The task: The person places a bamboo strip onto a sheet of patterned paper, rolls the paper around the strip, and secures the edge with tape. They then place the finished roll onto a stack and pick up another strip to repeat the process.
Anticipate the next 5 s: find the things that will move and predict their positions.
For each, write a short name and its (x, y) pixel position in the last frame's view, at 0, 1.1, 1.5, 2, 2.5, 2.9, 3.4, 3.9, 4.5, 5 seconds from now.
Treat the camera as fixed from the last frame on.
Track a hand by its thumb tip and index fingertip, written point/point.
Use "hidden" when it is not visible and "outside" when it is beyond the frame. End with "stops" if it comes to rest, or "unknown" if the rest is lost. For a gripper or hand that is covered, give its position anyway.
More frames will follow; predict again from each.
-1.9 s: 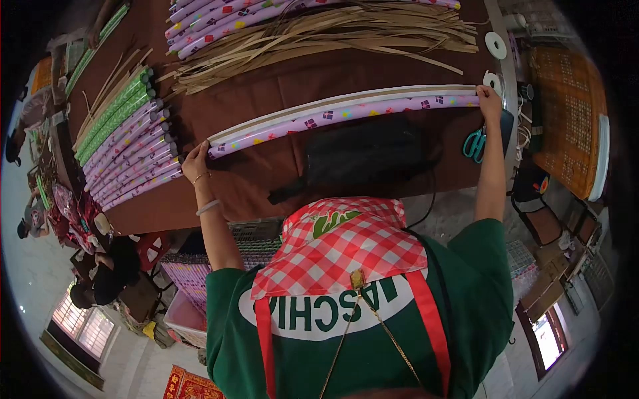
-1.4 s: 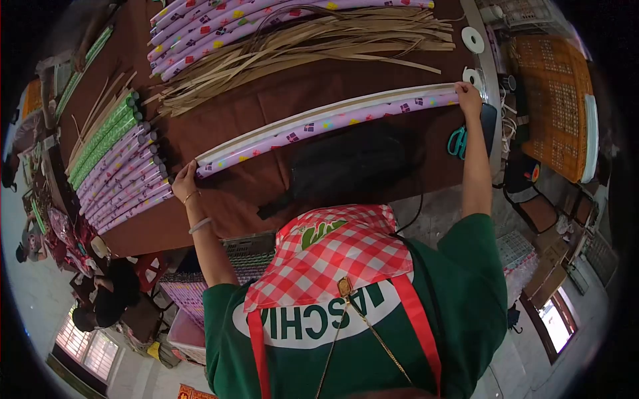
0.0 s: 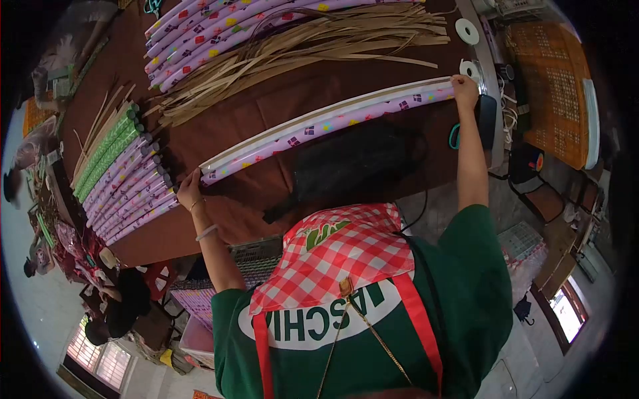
purple patterned paper roll: (321, 127) (321, 127) (321, 127) (320, 126) (321, 127) (317, 129) (299, 132) (296, 136) (293, 138) (291, 140)
thin tan bamboo strip: (319, 114) (318, 115) (317, 115) (316, 114) (317, 114) (313, 117) (290, 123) (286, 127) (282, 130) (279, 132)
right hand: (451, 77)/(454, 77) (457, 80)/(458, 76) (419, 81)/(421, 78) (344, 105)/(345, 104) (424, 82)/(426, 80) (340, 103)/(333, 95) (284, 128)/(270, 124) (282, 125)/(269, 127) (277, 130)/(267, 128) (276, 132)/(265, 130)

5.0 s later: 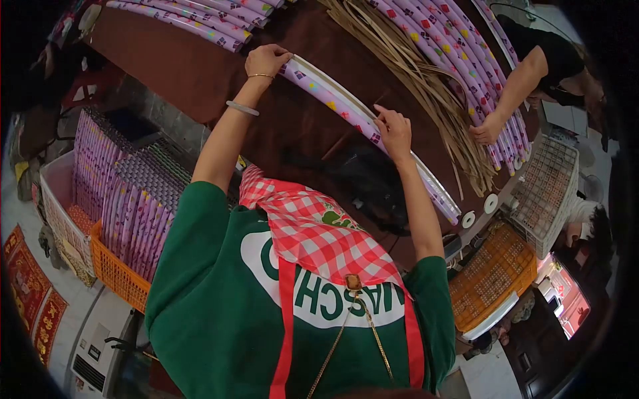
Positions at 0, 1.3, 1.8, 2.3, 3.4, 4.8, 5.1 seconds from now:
purple patterned paper roll: (378, 138) (377, 137) (377, 138) (377, 138) (383, 140) (384, 145) (394, 152)
thin tan bamboo strip: (380, 125) (379, 123) (379, 123) (378, 122) (386, 127) (388, 130) (399, 141)
left hand: (292, 54)/(282, 52) (292, 55)/(282, 52) (291, 55)/(282, 52) (290, 56)/(283, 53) (333, 92)/(328, 89) stops
right hand: (377, 121)/(375, 111) (377, 125)/(374, 108) (380, 124)/(367, 106) (379, 123)/(371, 103) (379, 124)/(380, 98) (393, 128)/(378, 109) (425, 158)/(428, 147)

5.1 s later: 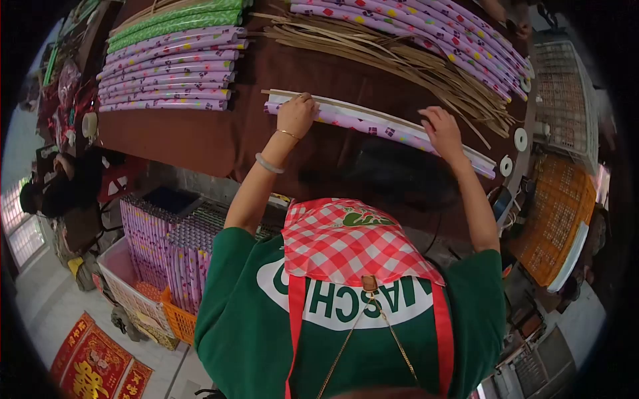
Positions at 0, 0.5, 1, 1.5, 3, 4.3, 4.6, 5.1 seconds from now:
purple patterned paper roll: (393, 133) (398, 135) (399, 130) (395, 129) (421, 139) (403, 130) (407, 130) (410, 128)
thin tan bamboo strip: (394, 120) (403, 122) (404, 119) (400, 118) (423, 130) (405, 121) (409, 121) (412, 121)
left hand: (317, 105)/(312, 106) (320, 124)/(326, 109) (321, 112)/(325, 103) (322, 117)/(324, 104) (340, 120)/(353, 109) (340, 120)/(355, 107) (339, 117)/(354, 106) (344, 116)/(358, 103)
right hand: (425, 124)/(423, 113) (456, 165)/(461, 153) (455, 162)/(461, 152) (456, 158)/(461, 149) (492, 163)/(491, 165) (491, 161)/(491, 163) (492, 162)/(499, 166) (493, 163)/(497, 167)

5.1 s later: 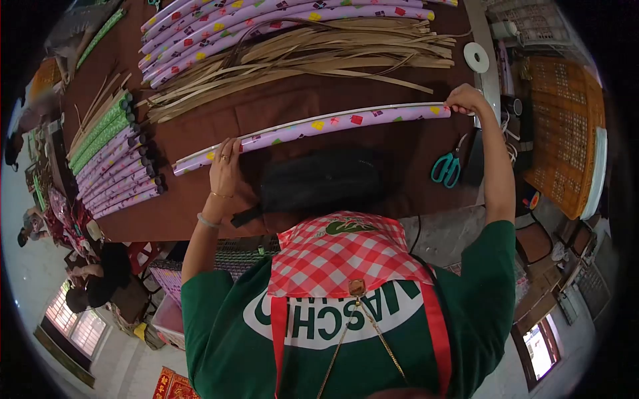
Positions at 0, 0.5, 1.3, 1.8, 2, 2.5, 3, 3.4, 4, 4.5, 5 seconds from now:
purple patterned paper roll: (304, 129) (305, 127) (301, 128) (307, 124) (317, 120) (291, 122) (206, 189) (182, 195) (180, 194) (171, 207) (172, 213)
left hand: (235, 156)/(239, 138) (237, 152)/(239, 134) (240, 154)/(245, 134) (289, 135)/(296, 115) (288, 134)/(294, 113) (266, 185)/(274, 160) (209, 228)/(215, 207) (191, 229)/(197, 212) (195, 232)/(201, 217) (192, 248)/(197, 232) (196, 246)/(195, 230)
right hand: (447, 105)/(454, 108) (447, 104)/(453, 109) (340, 130)/(335, 111) (337, 128)/(334, 115) (347, 126)/(343, 109) (326, 180)/(344, 139) (208, 223)/(205, 193) (191, 227)/(191, 214) (202, 226)/(199, 187) (196, 225)/(184, 193) (186, 226)/(165, 208)

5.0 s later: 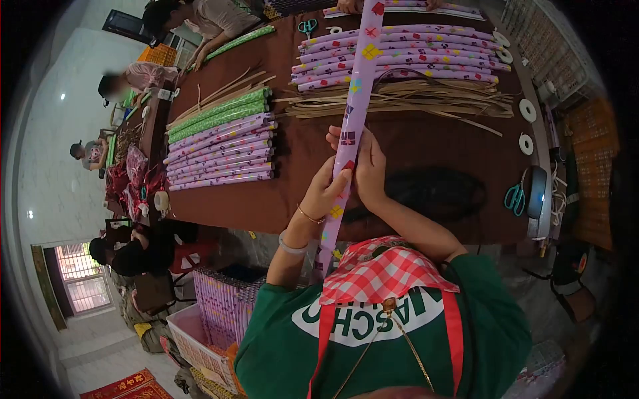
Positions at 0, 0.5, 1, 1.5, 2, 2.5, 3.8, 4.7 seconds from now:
purple patterned paper roll: (350, 130) (350, 137) (347, 133) (341, 140) (350, 145) (352, 146) (353, 150) (343, 152)
left hand: (348, 171)/(349, 163) (346, 179)/(353, 173) (343, 186)/(339, 166) (343, 184)/(339, 165) (348, 187)/(355, 176) (346, 187)/(356, 180) (356, 134)/(355, 143) (347, 141)/(348, 145)
right hand: (367, 134)/(347, 123) (361, 137)/(346, 128) (328, 162)/(343, 118) (339, 163)/(356, 120) (380, 84)/(356, 87) (366, 105)/(354, 98) (359, 117)/(351, 114) (360, 126)/(351, 109)

